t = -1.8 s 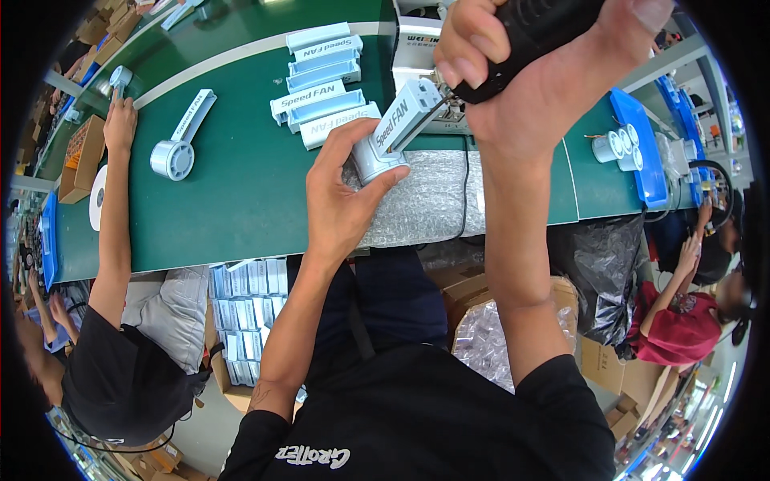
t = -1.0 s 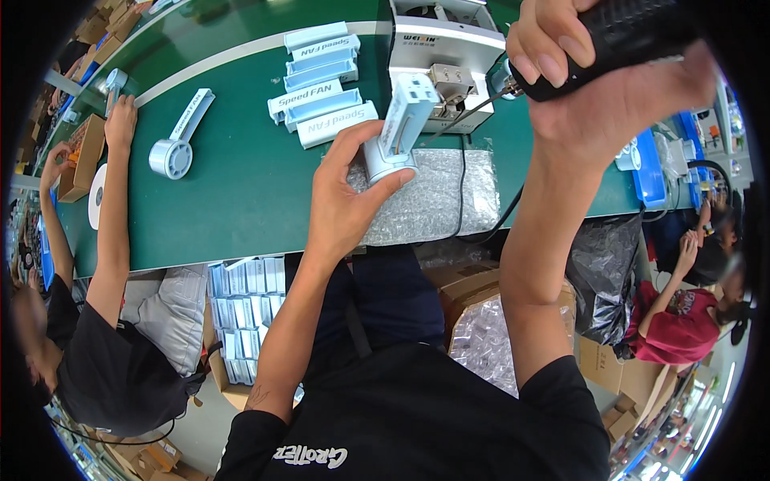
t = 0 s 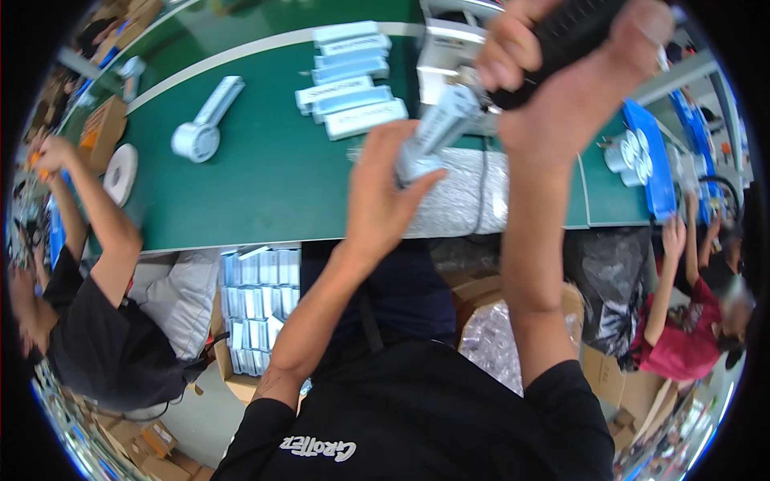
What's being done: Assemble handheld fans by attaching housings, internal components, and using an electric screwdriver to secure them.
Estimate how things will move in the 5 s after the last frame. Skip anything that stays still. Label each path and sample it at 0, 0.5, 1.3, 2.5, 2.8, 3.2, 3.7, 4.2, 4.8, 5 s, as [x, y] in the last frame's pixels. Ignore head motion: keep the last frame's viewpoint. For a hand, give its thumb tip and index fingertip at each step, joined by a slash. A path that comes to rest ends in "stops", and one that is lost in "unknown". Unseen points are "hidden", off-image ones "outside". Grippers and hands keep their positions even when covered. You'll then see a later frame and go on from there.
black electric screwdriver: [556, 42] [527, 46] [560, 23] stops
light blue handheld fan: [433, 138] [243, 130] [192, 113] stops
bunch of round blue fan heads: [630, 156] [630, 156] [626, 159] [569, 106] [568, 108] [563, 113] [558, 117] stops
round blue fan head: hidden hidden hidden [598, 155] [606, 154] [593, 167] [553, 167] stops
left hand: [439, 180]/[423, 131] [236, 134]/[235, 121] [189, 147]/[176, 129] [259, 151]/[254, 131] [264, 136]/[260, 120] [286, 127]/[284, 106] [176, 270]/[188, 271] [294, 314]/[275, 310] [292, 265]/[289, 239] [294, 262]/[291, 237]

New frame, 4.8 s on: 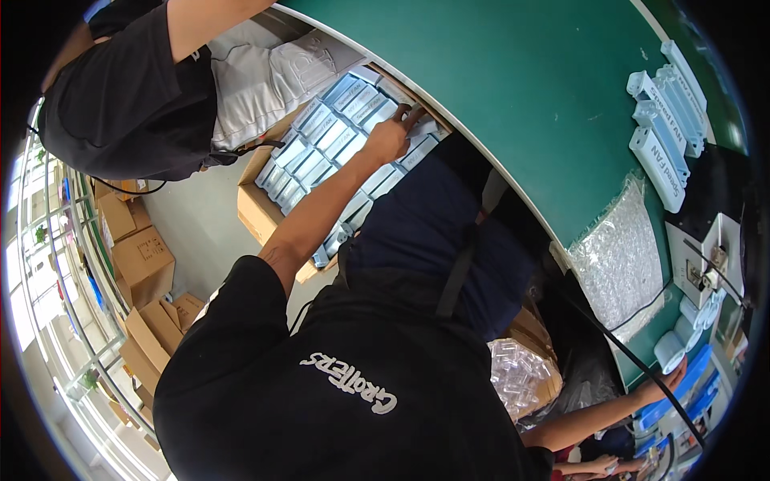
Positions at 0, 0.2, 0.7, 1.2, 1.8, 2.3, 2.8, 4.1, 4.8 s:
round blue fan head: [670, 351] [670, 351] [670, 351] [670, 351] [673, 329] [673, 328] [674, 327] [671, 333] [658, 293]
Speed FAN handle shell: hidden hidden hidden hidden hidden hidden hidden [534, 117] [709, 132]
left hand: [397, 138]/[416, 113] [402, 137]/[420, 114] [398, 137]/[400, 120] [403, 137]/[405, 121] [358, 150]/[366, 129] [339, 164]/[340, 146] [344, 201]/[330, 180] [492, 121]/[538, 85] [706, 171]/[687, 152]
right hand: [679, 364]/[683, 355] [673, 363]/[684, 354] [676, 359]/[678, 350] [674, 360]/[691, 349] [654, 322]/[683, 314] [656, 321]/[683, 314] [657, 320]/[685, 313] [655, 320]/[684, 316] [608, 290]/[670, 284]

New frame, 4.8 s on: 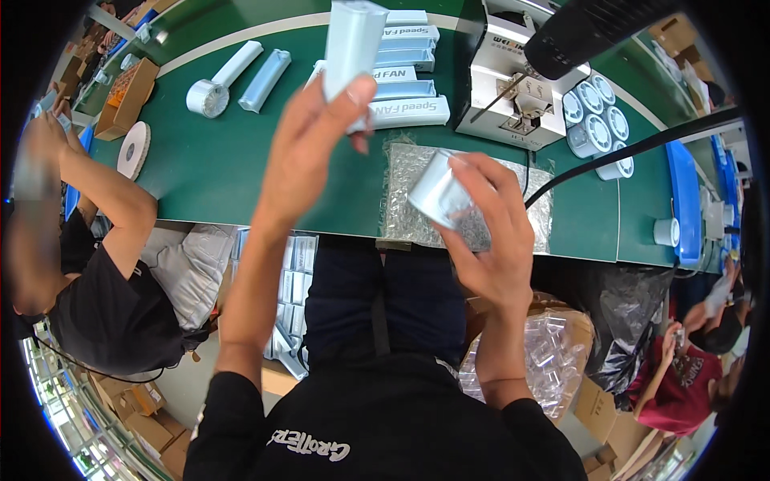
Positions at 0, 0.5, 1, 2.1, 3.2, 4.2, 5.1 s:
round blue fan head: [443, 189] [433, 162] [432, 160] [452, 168] [432, 171] stops
Speed FAN handle shell: [353, 60] [358, 98] [354, 106] [461, 124] [497, 169] [492, 171] [469, 132]
left hand: [365, 85]/[374, 86] [353, 94]/[387, 98] [347, 103]/[386, 106] [460, 173]/[453, 119] [458, 198]/[458, 135] [460, 205]/[462, 141] [457, 194]/[438, 133]
right hand: [452, 227]/[460, 168] [425, 190]/[437, 144] [418, 165]/[414, 146] [438, 158]/[462, 108] [462, 183]/[495, 132] [464, 185]/[482, 134] [496, 188]/[502, 184]

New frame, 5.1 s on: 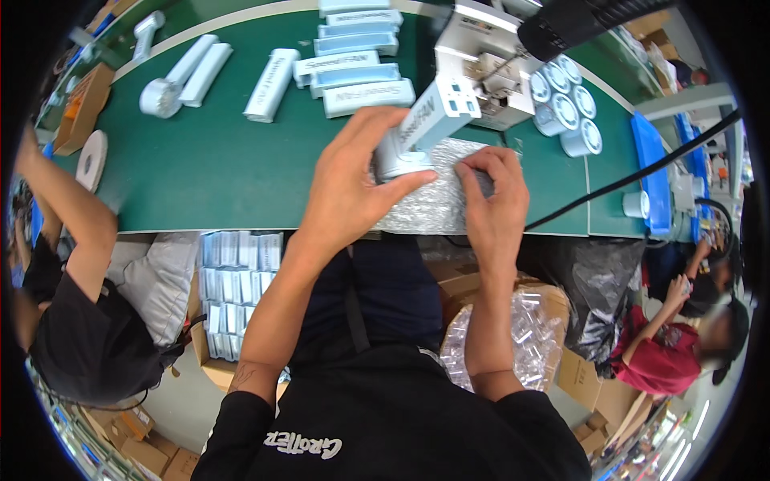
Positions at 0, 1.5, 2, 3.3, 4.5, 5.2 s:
round blue fan head: [401, 156] [229, 140] [267, 134] stops
round blue fan head: [636, 204] [636, 204] [636, 204] [647, 235] [442, 203] [426, 182]
Speed FAN handle shell: [437, 115] [253, 77] [304, 78] stops
Speed FAN handle shell: [206, 75] [206, 75] [219, 70] [398, 142] [402, 154] [482, 137]
left hand: [428, 179]/[406, 117] [267, 135]/[230, 106] [223, 89]/[203, 77] [406, 171]/[391, 122] [364, 168]/[411, 139] [447, 211]/[436, 100]
right hand: [466, 170]/[472, 166] [473, 235]/[468, 221] [468, 166]/[468, 156] [655, 256]/[666, 214] [445, 228]/[457, 159] [454, 168]/[468, 130]

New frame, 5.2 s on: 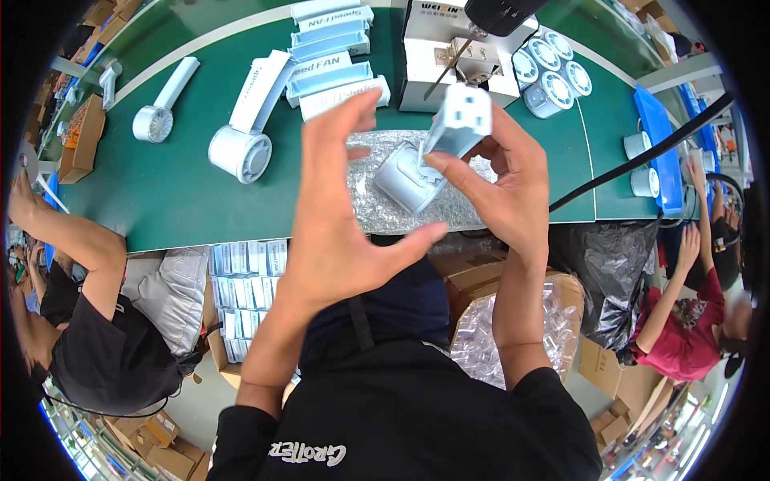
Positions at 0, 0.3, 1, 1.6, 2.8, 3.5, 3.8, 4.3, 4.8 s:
round blue fan head: [409, 178] [403, 166] [406, 167] [405, 170] [197, 136] stops
round blue fan head: [549, 95] [549, 95] [549, 95] [549, 95] [549, 95] [556, 93] [683, 213] [460, 163] [453, 148]
Speed FAN handle shell: [455, 126] [465, 152] [467, 157] [463, 156] [226, 83] [232, 84] stops
Speed FAN handle shell: [250, 93] [250, 93] [250, 93] [250, 93] [250, 93] [244, 66] [269, 73] [307, 138] [319, 145]
left hand: [426, 207]/[392, 95] [423, 199]/[408, 122] [417, 201]/[419, 135] [423, 197]/[425, 134] [221, 118]/[203, 98] [229, 87]/[220, 81] [253, 105]/[228, 64] [268, 150]/[280, 111] [288, 158]/[287, 117]
right hand: [430, 162]/[441, 120] [442, 173]/[442, 136] [447, 184]/[445, 135] [445, 173]/[446, 140] [664, 230]/[639, 211] [536, 108]/[563, 84] [664, 210]/[661, 196] [441, 194]/[506, 127] [426, 174]/[490, 131]

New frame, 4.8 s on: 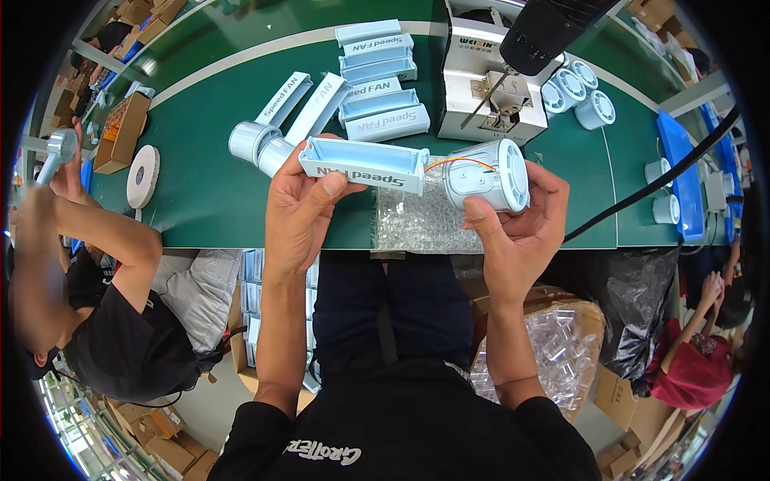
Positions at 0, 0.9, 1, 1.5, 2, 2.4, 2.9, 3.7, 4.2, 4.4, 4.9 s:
round blue fan head: [486, 177] [446, 199] [457, 198] [461, 193] [452, 192] [455, 194] [457, 197] [213, 140] [217, 153] stops
round blue fan head: [658, 172] [658, 172] [658, 172] [658, 172] [658, 172] [658, 172] [658, 172] [658, 172] [658, 172] [662, 174] [697, 196]
Speed FAN handle shell: [363, 166] [412, 156] [442, 166] [518, 162] [517, 168] [511, 182] [506, 162] [218, 81] [257, 105] stops
Speed FAN handle shell: [387, 124] [387, 124] [387, 124] [387, 124] [387, 124] [387, 124] [387, 124] [387, 124] [387, 124] [387, 124] [393, 150]
left hand: [336, 175]/[334, 137] [400, 183]/[405, 127] [431, 197]/[449, 149] [480, 222]/[464, 145] [471, 220]/[471, 153] [472, 221]/[474, 157] [485, 211]/[477, 156] [228, 118]/[210, 103] [293, 123]/[293, 103] [392, 153]/[385, 115] [421, 159]/[391, 161]
right hand: [461, 199]/[520, 160] [426, 220]/[472, 164] [445, 215]/[479, 150] [480, 182]/[495, 128] [479, 190]/[491, 153] [480, 201]/[489, 164] [502, 205]/[531, 125] [647, 182]/[639, 174] [626, 168]/[621, 165] [650, 174]/[658, 174] [691, 211]/[706, 203]

